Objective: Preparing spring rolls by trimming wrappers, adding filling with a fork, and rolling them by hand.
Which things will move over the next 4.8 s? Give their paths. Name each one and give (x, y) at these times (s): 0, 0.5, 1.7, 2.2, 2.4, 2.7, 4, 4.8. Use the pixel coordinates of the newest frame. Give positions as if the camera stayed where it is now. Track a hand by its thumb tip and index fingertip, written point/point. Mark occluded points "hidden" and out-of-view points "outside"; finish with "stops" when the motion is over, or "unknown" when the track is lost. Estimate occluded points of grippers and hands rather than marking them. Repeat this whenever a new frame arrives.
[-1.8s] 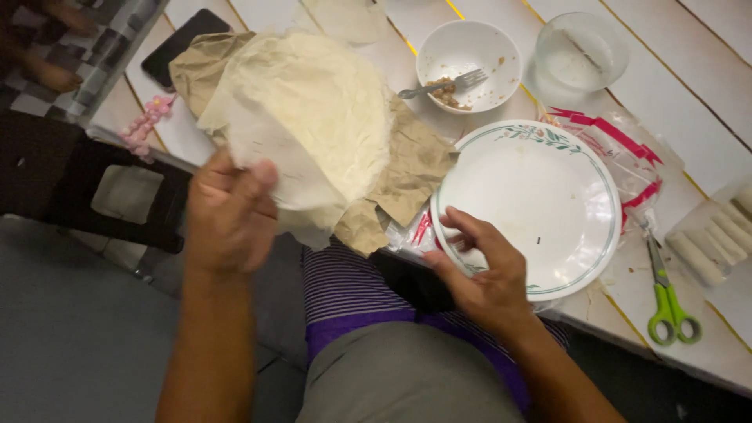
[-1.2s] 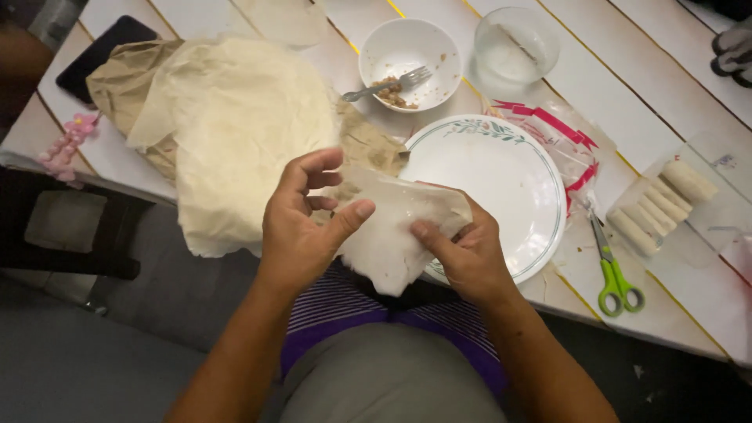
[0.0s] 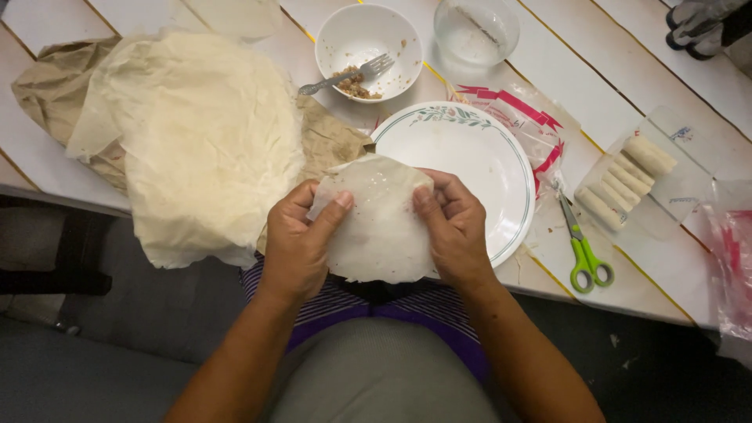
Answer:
thin trimmed spring roll wrapper: (376, 221) (372, 231) (357, 236) (365, 236) (362, 225) (361, 220) (360, 214) (373, 229)
left hand: (351, 187)/(351, 199) (344, 192)/(342, 200) (333, 188)/(328, 199) (343, 197)/(337, 207) (340, 188)/(335, 198) (329, 172)/(324, 184) (326, 165)/(321, 177) (356, 185)/(349, 192)
right hand: (426, 190)/(420, 171) (422, 194)/(399, 180) (401, 226)/(391, 203) (413, 176)/(390, 192) (406, 190)/(400, 188) (413, 212)/(410, 197) (409, 211)/(414, 220) (422, 191)/(406, 204)

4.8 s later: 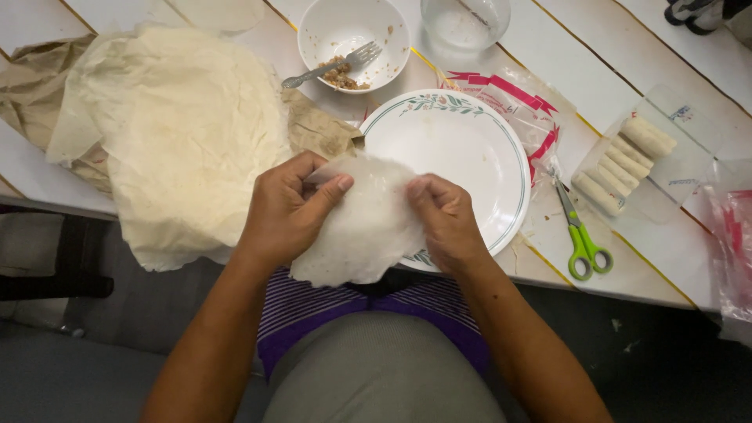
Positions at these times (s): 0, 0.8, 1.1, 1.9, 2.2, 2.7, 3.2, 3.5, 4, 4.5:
thin trimmed spring roll wrapper: (362, 221) (366, 239) (370, 236) (366, 199) (364, 197) (390, 209) (430, 170) (440, 168) (445, 169) (435, 169)
left hand: (341, 176)/(334, 184) (368, 198)/(362, 204) (373, 200)/(364, 205) (351, 144)/(344, 153) (351, 142)/(346, 151) (404, 161)/(397, 156) (388, 165)/(387, 132) (398, 157)/(397, 125) (419, 217)/(432, 189) (411, 245)/(409, 223)
right hand: (411, 180)/(395, 194) (398, 184)/(392, 188) (404, 168)/(388, 190) (393, 226)/(398, 203) (397, 223)/(402, 211) (425, 196)/(423, 182) (465, 185)/(471, 163) (470, 208)/(483, 176) (471, 201)/(492, 170) (471, 202)/(495, 166)

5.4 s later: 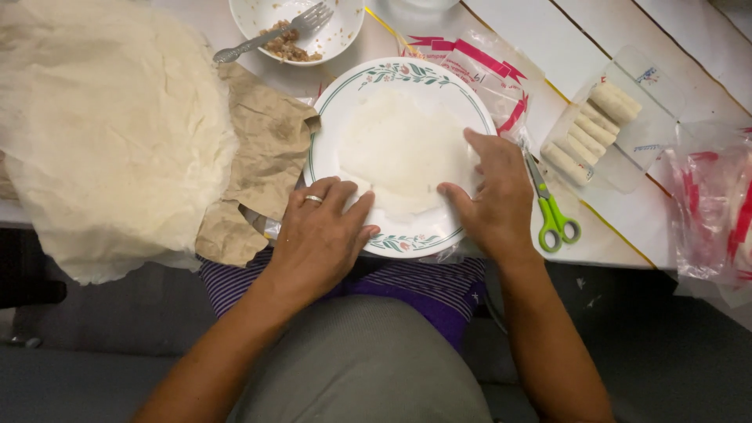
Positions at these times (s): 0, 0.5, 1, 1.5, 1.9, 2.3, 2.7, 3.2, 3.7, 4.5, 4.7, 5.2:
thin trimmed spring roll wrapper: (402, 150) (402, 150) (402, 150) (402, 150) (402, 150) (395, 149) (386, 152) (387, 150) (394, 149) (385, 163) stops
metal fork: (274, 34) (274, 34) (274, 34) (274, 34) (274, 34) (274, 34) (274, 34) (274, 34) (274, 34) (274, 34) (289, 33) (263, 18)
left hand: (375, 228)/(369, 199) (377, 234)/(369, 202) (387, 240)/(378, 205) (387, 239)/(379, 205) (387, 238)/(378, 206) (386, 238)/(378, 206) (385, 243)/(376, 243) (404, 236)/(402, 206) (406, 240)/(400, 211) (298, 112)/(293, 75) (261, 42)/(255, 29) (240, 29)/(246, 25)
right hand: (441, 179)/(467, 136) (430, 196)/(426, 186) (465, 181)/(461, 162) (434, 188)/(432, 188) (434, 192)/(432, 188) (412, 165)/(408, 162) (398, 169)/(395, 168) (422, 156)/(406, 151) (435, 144)/(421, 132) (439, 160)/(439, 144) (427, 160)/(427, 145) (368, 106)/(365, 76)

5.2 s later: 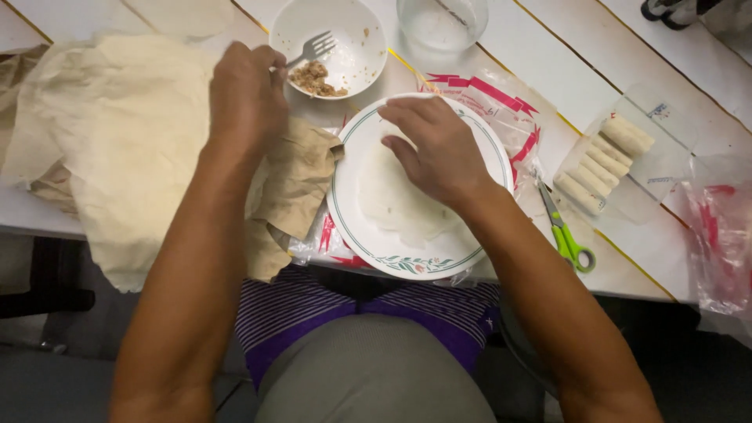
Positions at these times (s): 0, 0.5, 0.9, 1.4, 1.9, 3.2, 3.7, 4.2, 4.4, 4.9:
metal fork: (296, 60) (283, 67) (273, 56) (299, 75) (284, 78) (281, 86) (282, 83) (289, 81) (299, 85) (366, 179)
portion of brown minced filling: hidden hidden (324, 85) (324, 85) (316, 88) (318, 94) (318, 89) (329, 88) (336, 88) (404, 192)
left hand: (276, 69)/(281, 66) (242, 88)/(258, 80) (227, 70)/(251, 55) (268, 89)/(271, 88) (253, 99)/(256, 103) (251, 89)/(265, 97) (252, 87)/(267, 95) (267, 77)/(275, 87) (273, 81)/(284, 92) (339, 176)/(348, 171)
right hand: (386, 136)/(384, 111) (360, 103)/(353, 83) (355, 81)/(350, 60) (351, 73)/(361, 85) (334, 77)/(331, 91) (317, 99)/(321, 90) (318, 86)/(323, 87) (326, 85)/(330, 84) (331, 88)/(332, 83) (412, 188)/(408, 178)

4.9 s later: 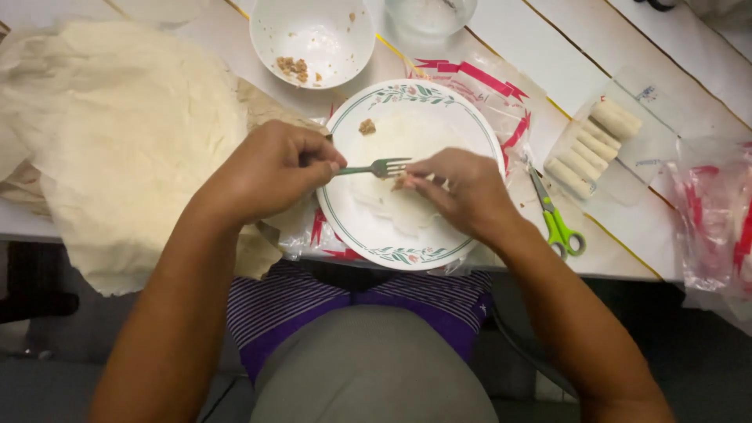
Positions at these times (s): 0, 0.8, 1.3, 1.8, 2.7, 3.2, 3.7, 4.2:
metal fork: (362, 169) (311, 161) (278, 150) (253, 103) (289, 63) stops
portion of brown minced filling: (399, 181) (405, 199) (403, 199) (408, 201) (412, 200) (413, 201) (394, 207) (394, 204)
left hand: (334, 167)/(342, 161) (276, 165)/(290, 157) (238, 160)/(250, 154) (216, 122)/(231, 112) (255, 71)/(254, 69) (372, 176)/(376, 173) (374, 229)/(377, 217) (378, 229)/(384, 206)
right hand: (409, 176)/(404, 167) (402, 204)/(411, 187) (402, 211)/(407, 191) (365, 136)/(370, 120) (435, 197)/(425, 188) (420, 211)/(414, 183) (400, 209)/(400, 199) (401, 207)/(401, 199)

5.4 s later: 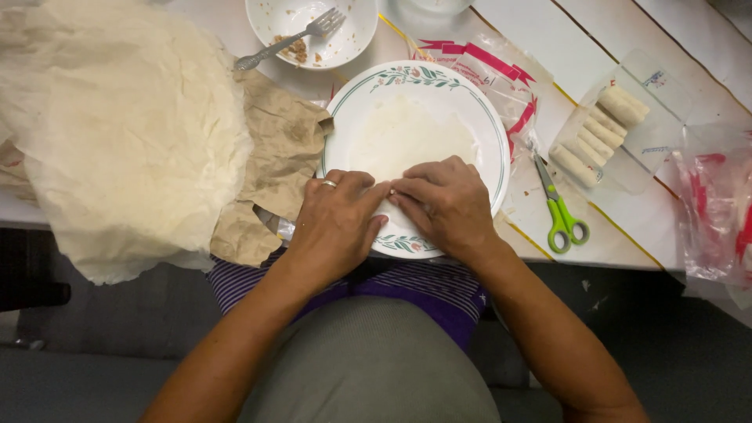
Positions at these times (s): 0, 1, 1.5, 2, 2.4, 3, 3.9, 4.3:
portion of brown minced filling: (391, 193) (389, 190) (395, 190) (392, 191) (390, 192) (405, 192) stops
right hand: (397, 194)/(395, 185) (392, 196)/(393, 184) (392, 198)/(396, 176) (392, 197)/(393, 177) (396, 192)/(394, 183) (422, 203)/(419, 184) (428, 195)/(418, 188) (432, 195)/(422, 182)

